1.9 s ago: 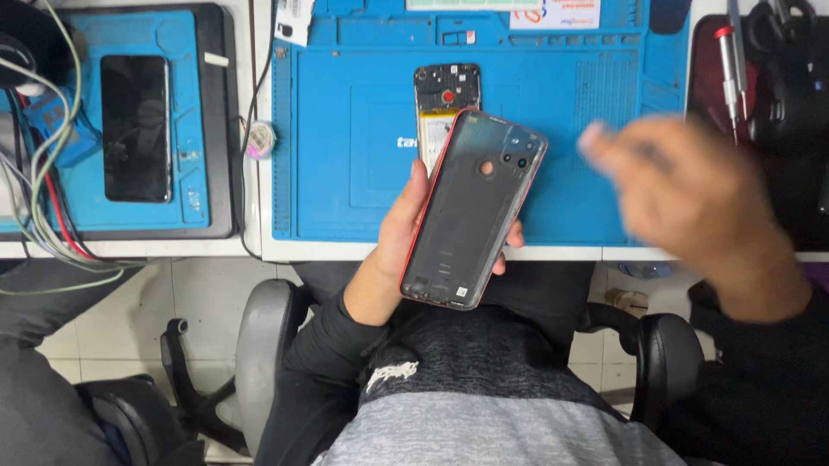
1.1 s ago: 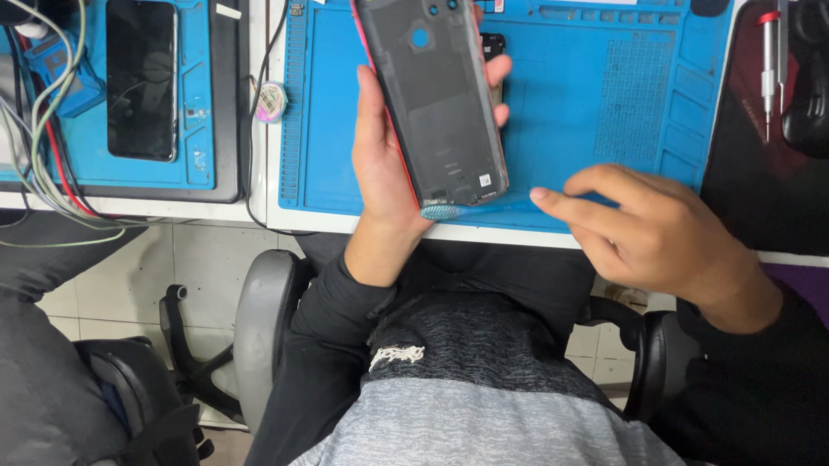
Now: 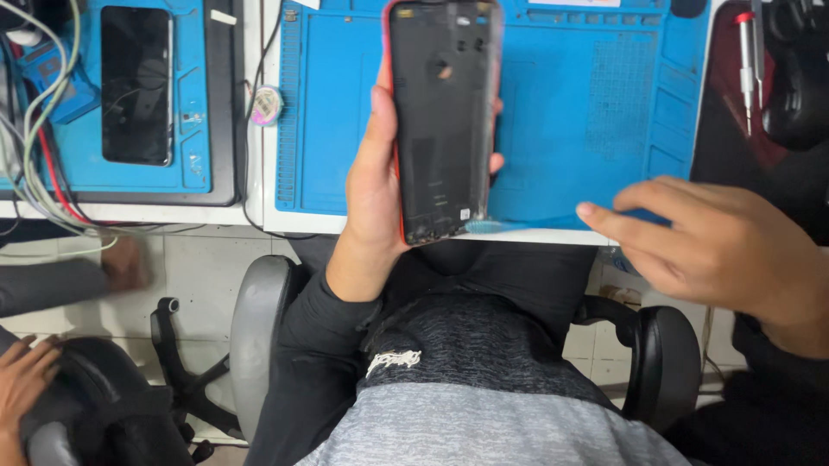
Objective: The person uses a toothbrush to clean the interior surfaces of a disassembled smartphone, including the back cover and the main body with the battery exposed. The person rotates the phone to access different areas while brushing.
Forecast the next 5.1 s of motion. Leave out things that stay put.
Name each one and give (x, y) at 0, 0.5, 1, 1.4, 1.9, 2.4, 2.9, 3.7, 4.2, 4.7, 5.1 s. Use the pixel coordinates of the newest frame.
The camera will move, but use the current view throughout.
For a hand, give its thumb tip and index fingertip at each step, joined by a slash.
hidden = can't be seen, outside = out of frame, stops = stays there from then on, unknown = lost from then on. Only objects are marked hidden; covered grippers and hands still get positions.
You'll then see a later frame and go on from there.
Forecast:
red phone back cover with black interior: (443, 119) (470, 152) (470, 175) (468, 185) (460, 173) (477, 180) (480, 170) (443, 107) (410, 109) (434, 111) (403, 102)
blue toothbrush: (563, 220) (597, 176) (589, 170) (601, 113) (614, 113) (559, 158) (552, 195) (516, 208) (540, 214) (561, 159) (554, 214)
left hand: (372, 93)/(418, 41) (405, 118)/(451, 65) (405, 139)/(476, 117) (409, 149)/(456, 93) (401, 146)/(435, 82) (422, 137)/(453, 70) (420, 127)/(451, 67) (372, 88)/(400, 24) (337, 97)/(360, 31) (368, 95)/(378, 34) (332, 85)/(367, 14)
right hand: (622, 223)/(579, 204) (665, 176)/(622, 163) (651, 186)/(620, 164) (664, 135)/(640, 112) (669, 134)/(642, 110) (603, 163)/(579, 141) (601, 208)/(585, 192) (555, 222)/(536, 205) (580, 235)/(562, 218) (604, 183)/(587, 157) (586, 234)/(574, 215)

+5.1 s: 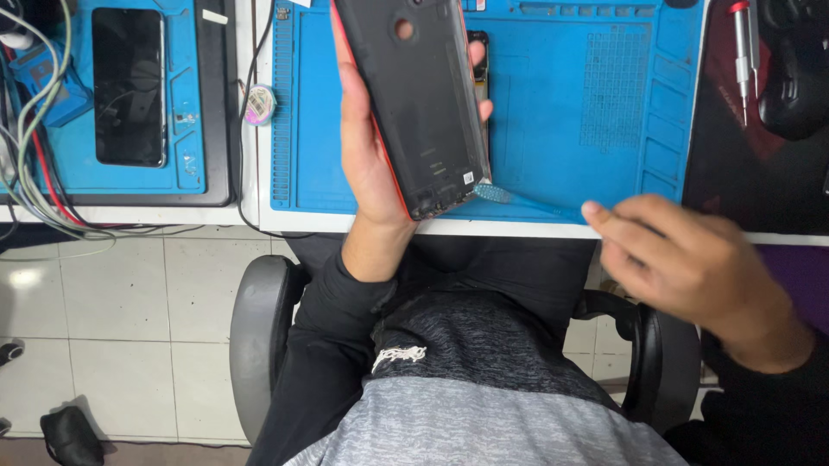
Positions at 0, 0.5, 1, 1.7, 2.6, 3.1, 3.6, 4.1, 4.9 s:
red phone back cover with black interior: (414, 97) (406, 100) (499, 137) (508, 137) (564, 202) (557, 185) (463, 84) (537, 118) (518, 113)
blue toothbrush: (567, 212) (569, 194) (642, 75) (605, 163) (591, 121) (561, 143) (578, 171) (565, 164) (570, 186)
left hand: (344, 79)/(381, 8) (344, 100)/(353, 30) (435, 121)/(485, 63) (438, 99)/(517, 75) (543, 130)/(602, 132) (537, 111)/(593, 88) (384, 50)/(465, 5) (473, 68)/(520, 24) (453, 70)/(504, 19)
right hand: (600, 234)/(588, 214) (607, 212)/(594, 186) (693, 109)/(677, 77) (660, 184)/(640, 162) (691, 84)/(634, 87) (614, 132)/(580, 124) (674, 146)/(604, 156) (603, 149)/(578, 153) (649, 148)/(618, 157)

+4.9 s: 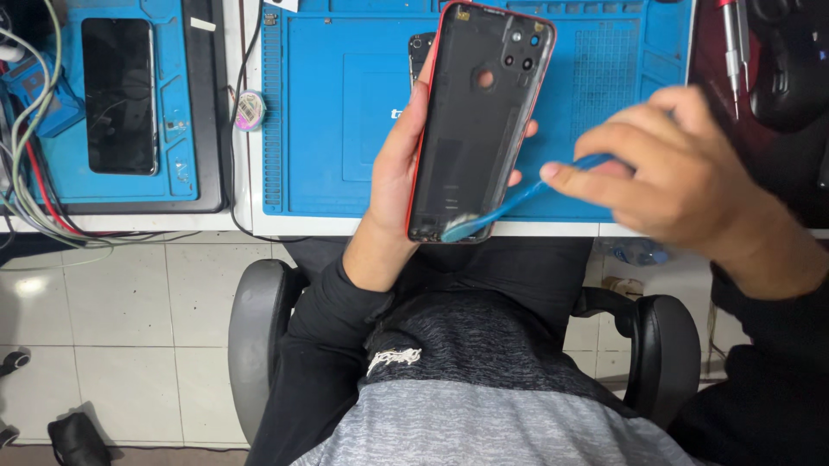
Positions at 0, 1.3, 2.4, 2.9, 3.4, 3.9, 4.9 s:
red phone back cover with black interior: (477, 124) (479, 153) (484, 149) (436, 114) (388, 111) (443, 122) (400, 115)
blue toothbrush: (531, 190) (616, 46) (593, 45) (551, 175) (487, 217) (549, 110) (448, 205)
left hand: (412, 86)/(456, 37) (419, 110)/(465, 59) (422, 109)/(460, 52) (363, 87)/(389, 25) (322, 107)/(326, 48) (378, 103)/(394, 45) (351, 136)/(336, 77)
right hand: (599, 151)/(572, 160) (704, 56)/(657, 53) (690, 46)/(643, 45) (616, 181)/(574, 176) (526, 225)/(502, 213) (599, 135)/(570, 112) (476, 245)/(468, 213)

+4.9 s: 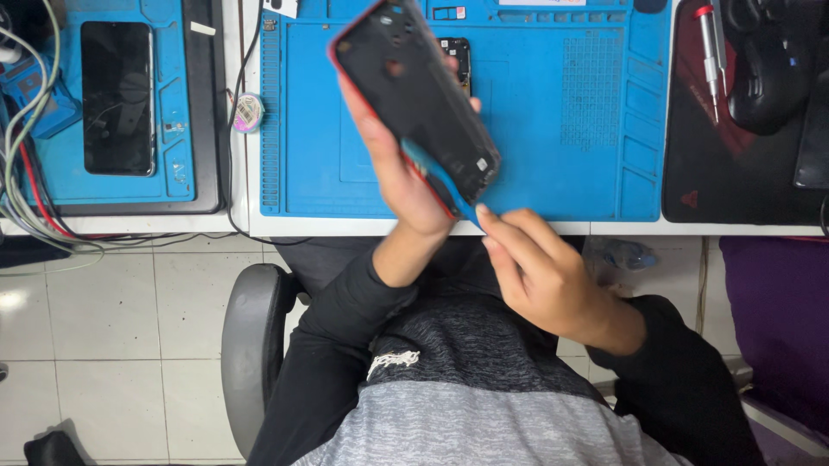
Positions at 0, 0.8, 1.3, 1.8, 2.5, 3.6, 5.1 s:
red phone back cover with black interior: (414, 106) (381, 99) (478, 124) (504, 132) (482, 129) (494, 123) (457, 109)
blue toothbrush: (460, 201) (526, 178) (567, 84) (594, 81) (627, 75) (538, 122) (539, 221)
left hand: (363, 126)/(351, 65) (319, 99)/(315, 37) (411, 105)/(449, 54) (441, 97)/(507, 70) (417, 92)/(454, 35) (432, 81)/(468, 27) (385, 65)/(455, 38)
right hand: (486, 243)/(479, 210) (553, 203)/(547, 183) (598, 124)/(593, 103) (618, 129)/(606, 115) (667, 112)/(656, 96) (579, 154)/(568, 136) (587, 226)/(578, 223)

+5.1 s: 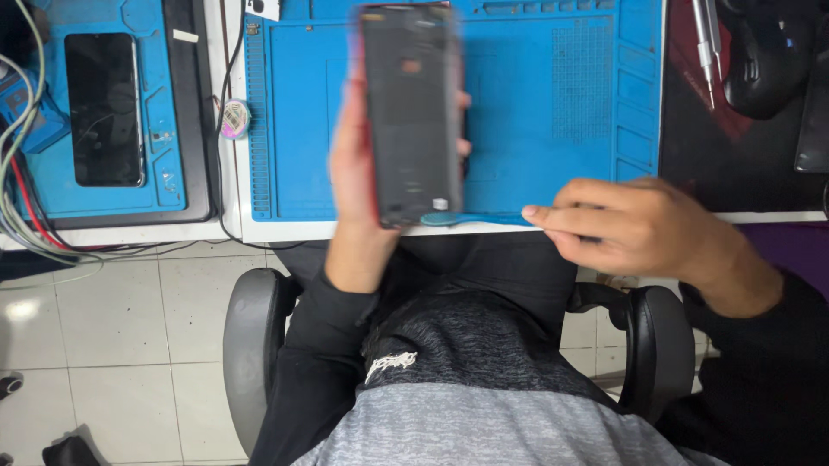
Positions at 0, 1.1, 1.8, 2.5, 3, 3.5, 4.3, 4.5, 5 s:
red phone back cover with black interior: (411, 114) (362, 87) outside outside stops
blue toothbrush: (512, 219) (666, 100) (664, 92) (426, 169) (495, 112) (530, 56) (529, 78) (583, 27) (552, 36)
phone body with exposed battery: hidden (437, 96) (437, 96) (407, 119) (411, 97) (386, 108) (370, 123) (374, 119) (392, 119)
left hand: (345, 79)/(411, 48) (331, 68)/(327, 27) outside (390, 61)/(373, 38) (422, 99)/(409, 3) (408, 118)/outside (390, 140)/(371, 10) (395, 143)/(375, 7) (412, 137)/(387, 5)
right hand: (558, 220)/(550, 218) (672, 137)/(671, 117) (670, 123)/(668, 101) (430, 197)/(461, 167) (517, 132)/(523, 111) (578, 25)/(538, 43) (601, 56)/(571, 67) (589, 74)/(552, 86) (607, 22)/(562, 27)

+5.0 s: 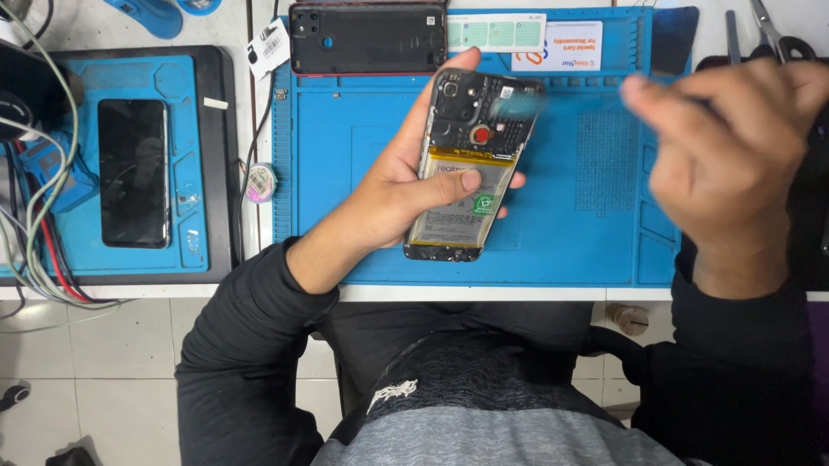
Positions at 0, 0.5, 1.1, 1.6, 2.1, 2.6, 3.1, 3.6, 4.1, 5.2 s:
blue toothbrush: (606, 101) (560, 140) (539, 134) (515, 142) (512, 148) (531, 153) (543, 157) (531, 160) (538, 147) (572, 124)
phone body with exposed battery: (471, 166) (470, 175) (447, 205) (450, 212) (450, 215) (441, 213) (447, 209) (458, 206) (430, 219) (409, 211)
left hand: (477, 182)/(462, 63) (481, 187)/(462, 64) (456, 209)/(429, 115) (464, 218)/(440, 125) (466, 225)/(443, 132) (455, 244)/(451, 136) (457, 245)/(464, 141) (465, 227)/(457, 154) (435, 234)/(432, 170) (407, 221)/(399, 150)
right hand: (659, 93)/(617, 94) (622, 130)/(588, 130) (575, 131)/(542, 133) (565, 136)/(526, 136) (559, 146)/(521, 145) (576, 144)/(536, 142) (593, 142)/(557, 139) (570, 148)/(552, 150) (571, 136)/(552, 136) (603, 123)/(580, 120)

